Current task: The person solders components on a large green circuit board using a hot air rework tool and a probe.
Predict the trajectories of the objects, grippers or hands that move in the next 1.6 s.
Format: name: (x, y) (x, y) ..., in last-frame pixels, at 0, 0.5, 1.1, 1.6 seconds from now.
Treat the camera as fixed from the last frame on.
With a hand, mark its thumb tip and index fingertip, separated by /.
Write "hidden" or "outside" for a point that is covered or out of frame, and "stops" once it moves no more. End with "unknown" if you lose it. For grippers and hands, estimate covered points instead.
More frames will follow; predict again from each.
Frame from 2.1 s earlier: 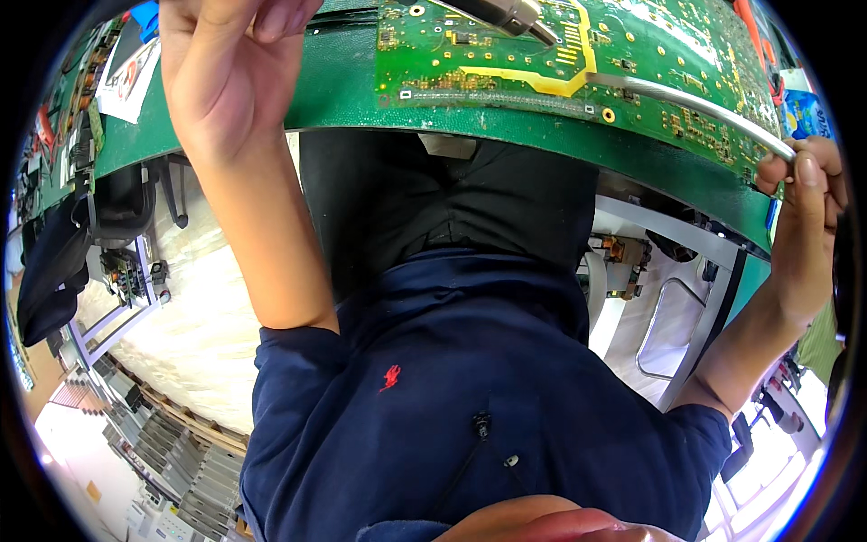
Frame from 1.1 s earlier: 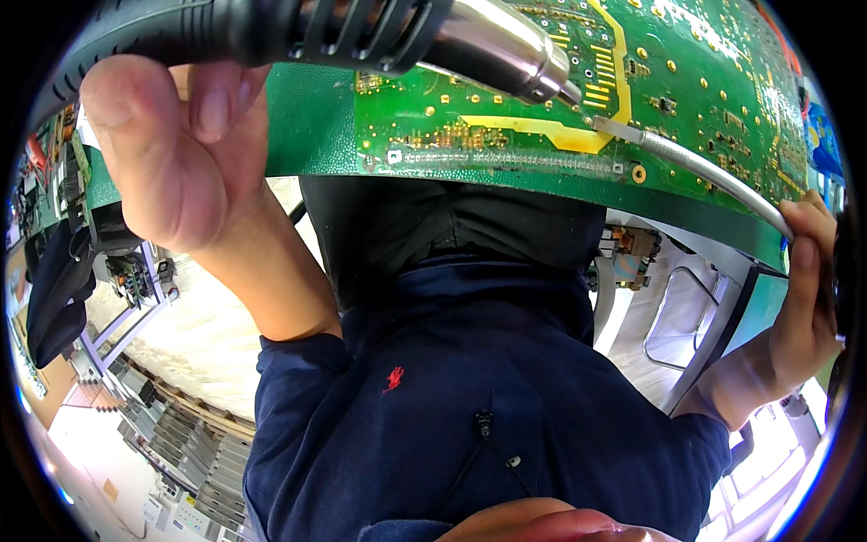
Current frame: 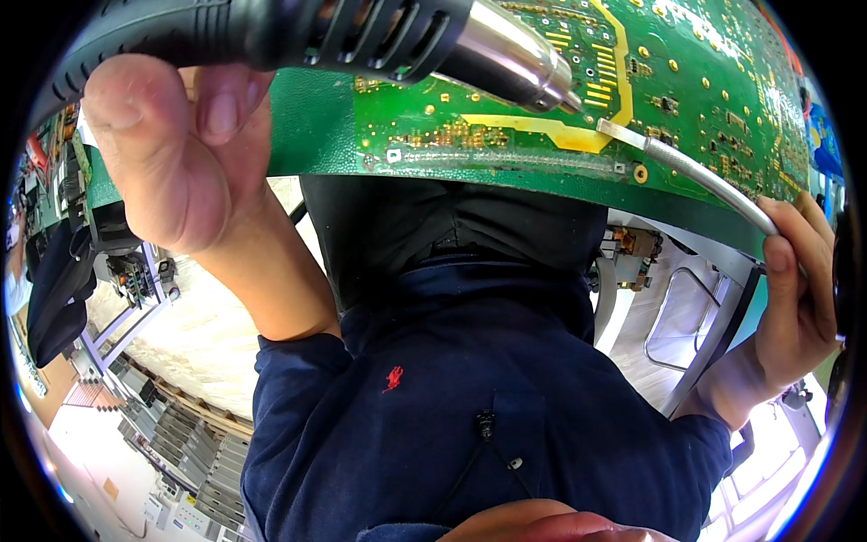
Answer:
black hot air gun with metal nozzle: (314, 30) (319, 31) (375, 30) (477, 26)
silver flat-bladed probe: (706, 178) (709, 178) (720, 151) (696, 166)
left hand: (74, 161)/outside (64, 174)/outside (92, 139)/(155, 59) (109, 125)/(124, 108)
right hand: (769, 230)/(771, 208) (762, 240)/(771, 214) (791, 199)/(792, 173) (738, 228)/(755, 187)

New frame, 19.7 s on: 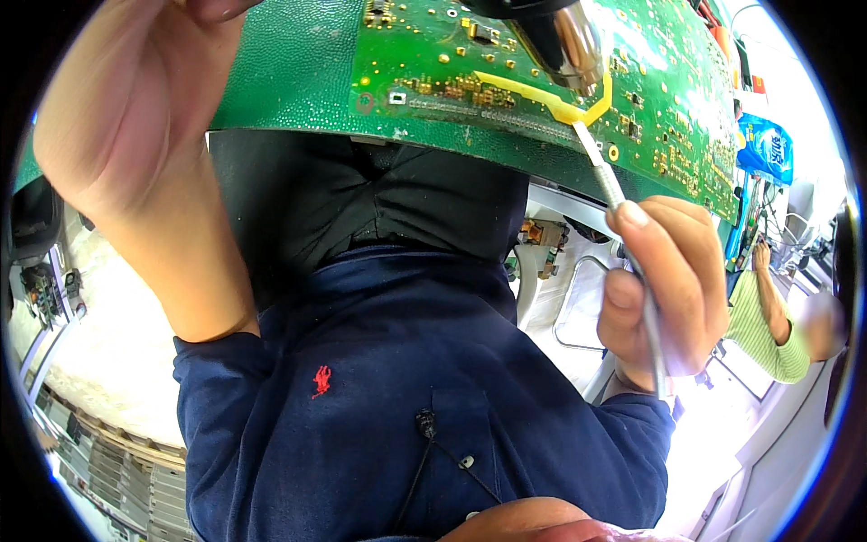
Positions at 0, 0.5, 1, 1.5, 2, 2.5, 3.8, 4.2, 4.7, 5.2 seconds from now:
black hot air gun with metal nozzle: hidden hidden (475, 11) (454, 4) outside outside outside outside outside outside
silver flat-bladed probe: (627, 237) (613, 223) (604, 219) (592, 231) (581, 233) (605, 234) (577, 227) (578, 227) (578, 228) (713, 251)
right hand: (613, 278)/(638, 194) (597, 243)/(610, 185) (587, 220)/(595, 175) (580, 229)/(592, 184) (536, 214)/(582, 177) (597, 225)/(615, 170) (553, 226)/(582, 188) (550, 221)/(583, 187) (547, 221)/(583, 184) (686, 245)/(743, 204)

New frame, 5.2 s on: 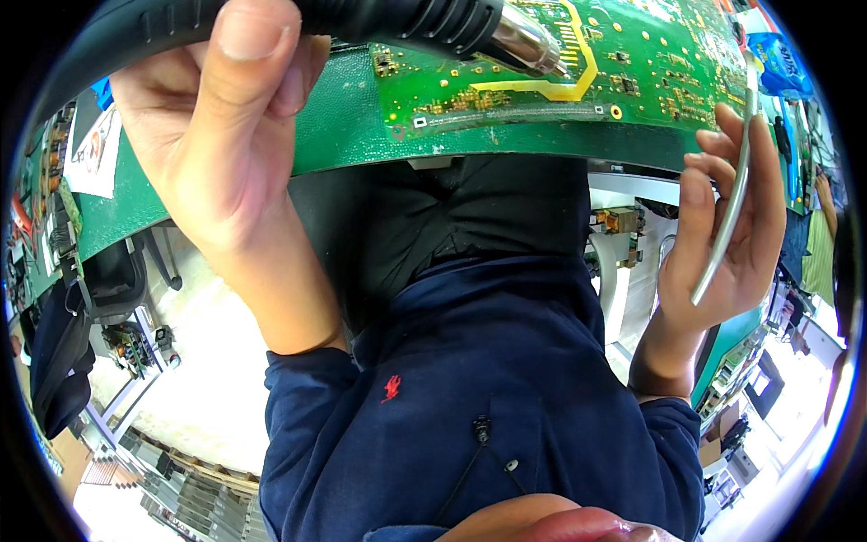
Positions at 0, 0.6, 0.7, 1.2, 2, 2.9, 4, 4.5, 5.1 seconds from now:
black hot air gun with metal nozzle: (332, 14) outside outside outside (326, 1) (346, 28) (339, 34) (357, 27) (338, 24)
silver flat-bladed probe: (741, 176) (775, 174) (758, 184) (743, 171) (787, 161) (608, 19) (590, 8) outside (540, 7)
right hand: (713, 178)/(753, 118) (804, 216)/(796, 132) (790, 193)/(781, 151) (763, 164)/(745, 116) (811, 154)/(793, 104) outside outside outside/(420, 4) outside/(573, 6)

